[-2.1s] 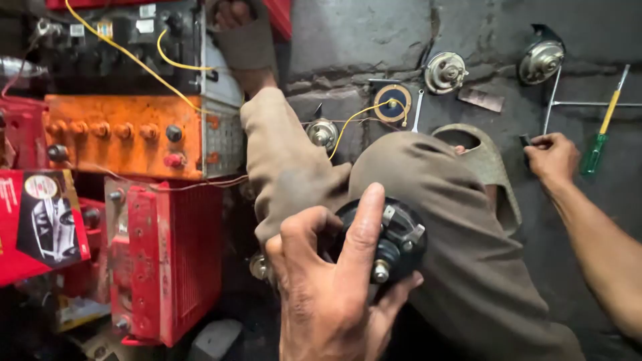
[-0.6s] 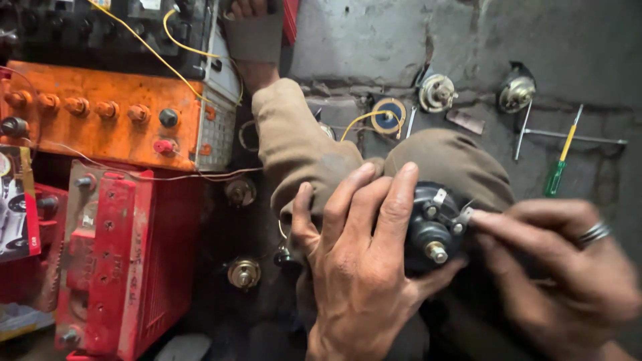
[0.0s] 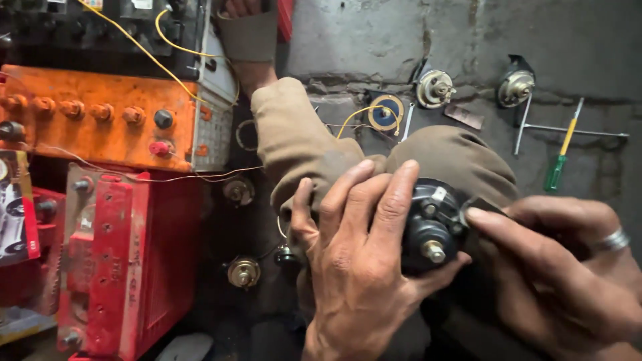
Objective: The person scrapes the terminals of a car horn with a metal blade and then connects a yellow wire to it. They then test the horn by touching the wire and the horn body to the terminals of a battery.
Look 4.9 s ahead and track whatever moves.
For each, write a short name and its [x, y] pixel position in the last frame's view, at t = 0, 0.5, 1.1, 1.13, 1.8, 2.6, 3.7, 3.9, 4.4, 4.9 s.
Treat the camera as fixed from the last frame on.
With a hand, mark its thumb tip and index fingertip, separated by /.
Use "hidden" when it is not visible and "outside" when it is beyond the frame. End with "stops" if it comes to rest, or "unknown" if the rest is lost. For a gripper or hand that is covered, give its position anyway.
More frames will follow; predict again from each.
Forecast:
round black car horn: [429, 228] [432, 225] [431, 218] [431, 219] [432, 221] [432, 222] [431, 217] [438, 217] [438, 215] [437, 223]
flat dark scraping strip: [475, 211] [504, 213] [480, 196] [484, 198] [463, 172] [490, 183] [457, 173] [476, 203] [458, 184] [483, 211]
left hand: [464, 262]/[415, 167] [463, 260]/[410, 163] [461, 256]/[406, 163] [461, 256]/[407, 163] [456, 256]/[408, 160] [465, 250]/[406, 160] [461, 252]/[404, 159] [476, 251]/[410, 159] [470, 248]/[415, 156] [467, 255]/[419, 160]
right hand: [489, 239]/[485, 215] [517, 227]/[519, 214] [501, 206]/[498, 200] [513, 213]/[513, 201] [478, 180]/[479, 167] [512, 195]/[507, 171] [474, 190]/[469, 169] [498, 221]/[493, 195] [475, 195]/[472, 170] [514, 224]/[503, 202]

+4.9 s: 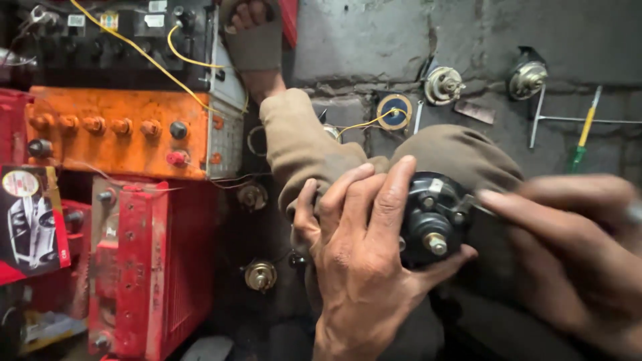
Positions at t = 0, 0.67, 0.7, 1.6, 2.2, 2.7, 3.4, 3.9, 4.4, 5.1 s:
round black car horn: [429, 221] [448, 209] [447, 208] [440, 206] [439, 209] [446, 204] [444, 210] [443, 216] [439, 223] [436, 220]
flat dark scraping strip: [483, 206] [507, 202] [500, 203] [494, 231] [493, 221] [479, 215] [485, 225] [501, 223] [490, 205] [499, 203]
left hand: [465, 253]/[406, 156] [467, 255]/[454, 139] [467, 255]/[455, 139] [444, 255]/[485, 146] [437, 252]/[491, 143] [439, 254]/[503, 145] [425, 247]/[500, 143] [419, 265]/[504, 150] [408, 265]/[518, 166] [407, 269]/[501, 157]
right hand: [519, 219]/[502, 196] [532, 222]/[524, 203] [526, 219]/[519, 202] [519, 250]/[504, 222] [511, 250]/[493, 217] [503, 265]/[481, 218] [502, 254]/[492, 220] [516, 240]/[511, 213] [497, 236]/[495, 210] [500, 230]/[493, 212]

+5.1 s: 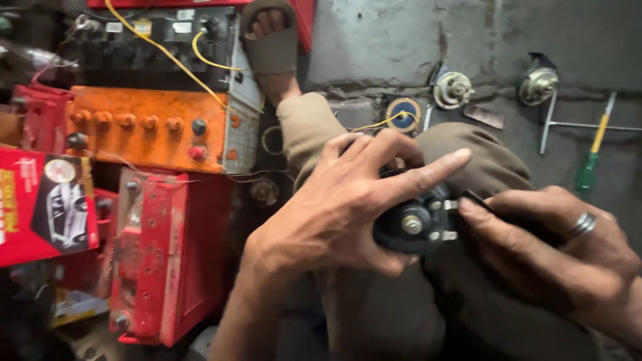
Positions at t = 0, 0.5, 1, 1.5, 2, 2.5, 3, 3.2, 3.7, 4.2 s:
round black car horn: [411, 216] [415, 220] [425, 220] [429, 216] [426, 217] [431, 212] [439, 207] [438, 215] stops
flat dark scraping strip: [478, 203] [467, 198] [473, 201] [472, 197] [471, 190] [482, 196] [502, 206] [503, 219] [503, 219] [524, 229]
left hand: [390, 265]/[464, 156] [417, 263]/[447, 154] [440, 261]/[423, 150] [448, 254]/[416, 148] [452, 253]/[423, 146] [452, 251]/[428, 145] [454, 243]/[426, 142] [446, 244]/[424, 143] [446, 241]/[423, 143] [451, 245]/[422, 146]
right hand: [481, 230]/[469, 210] [499, 252]/[468, 204] [494, 264]/[463, 205] [482, 251]/[459, 198] [481, 243]/[457, 196] [484, 244]/[472, 200] [484, 280]/[487, 211] [506, 278]/[496, 228] [514, 286]/[494, 229] [540, 275]/[522, 214]

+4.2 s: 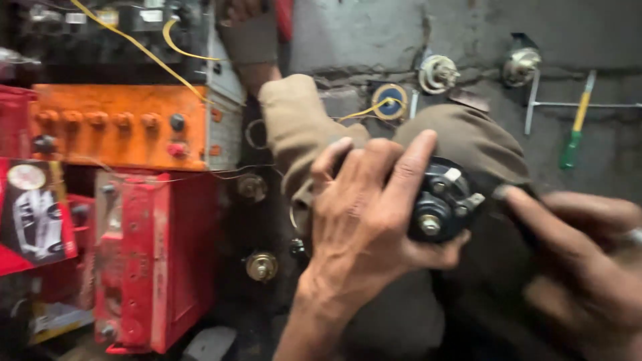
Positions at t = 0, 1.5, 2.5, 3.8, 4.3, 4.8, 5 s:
flat dark scraping strip: [522, 213] [500, 190] [483, 168] [541, 201] [537, 232] [497, 213] [496, 212]
left hand: [451, 232]/[423, 129] [469, 224]/[404, 159] [468, 212]/[398, 158] [468, 225]/[391, 132] [403, 248]/[488, 182] [429, 245]/[491, 143] [455, 217]/[473, 155]
right hand: [537, 258]/[522, 197] [501, 232]/[486, 190] [493, 209]/[468, 170] [562, 212]/[551, 181] [537, 235]/[530, 227] [493, 228]/[486, 211] [490, 251]/[482, 217]

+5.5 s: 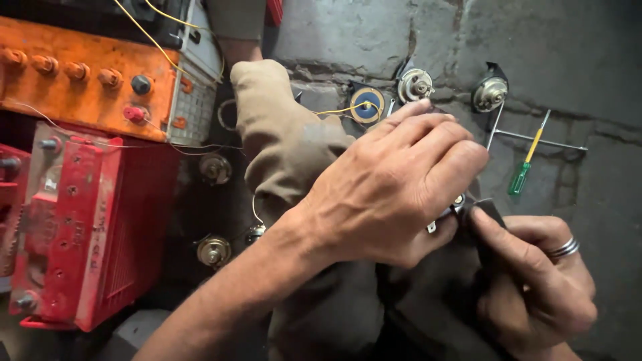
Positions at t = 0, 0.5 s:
left hand: [449, 216]/[478, 160] [460, 206]/[478, 160]

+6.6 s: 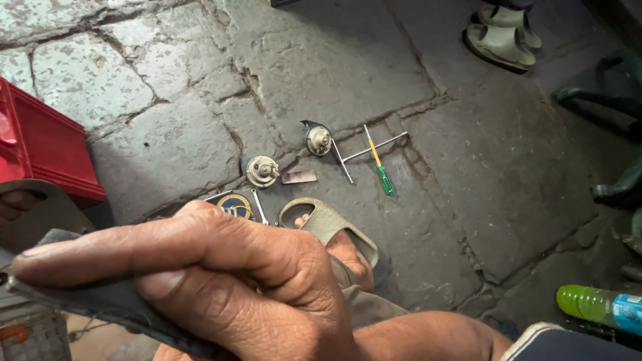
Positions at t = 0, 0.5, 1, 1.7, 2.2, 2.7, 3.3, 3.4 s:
round black car horn: hidden hidden hidden hidden hidden [225, 291] [59, 335] [84, 312]
flat dark scraping strip: hidden [93, 306] [100, 308] [108, 297] [113, 301] hidden hidden hidden
left hand: [165, 310]/[70, 276] [138, 267]/[90, 278] [161, 298]/[73, 277] [210, 283]/[84, 267] [214, 269]/[101, 261] [261, 259]/[201, 258] outside/[14, 312] outside/[39, 285]

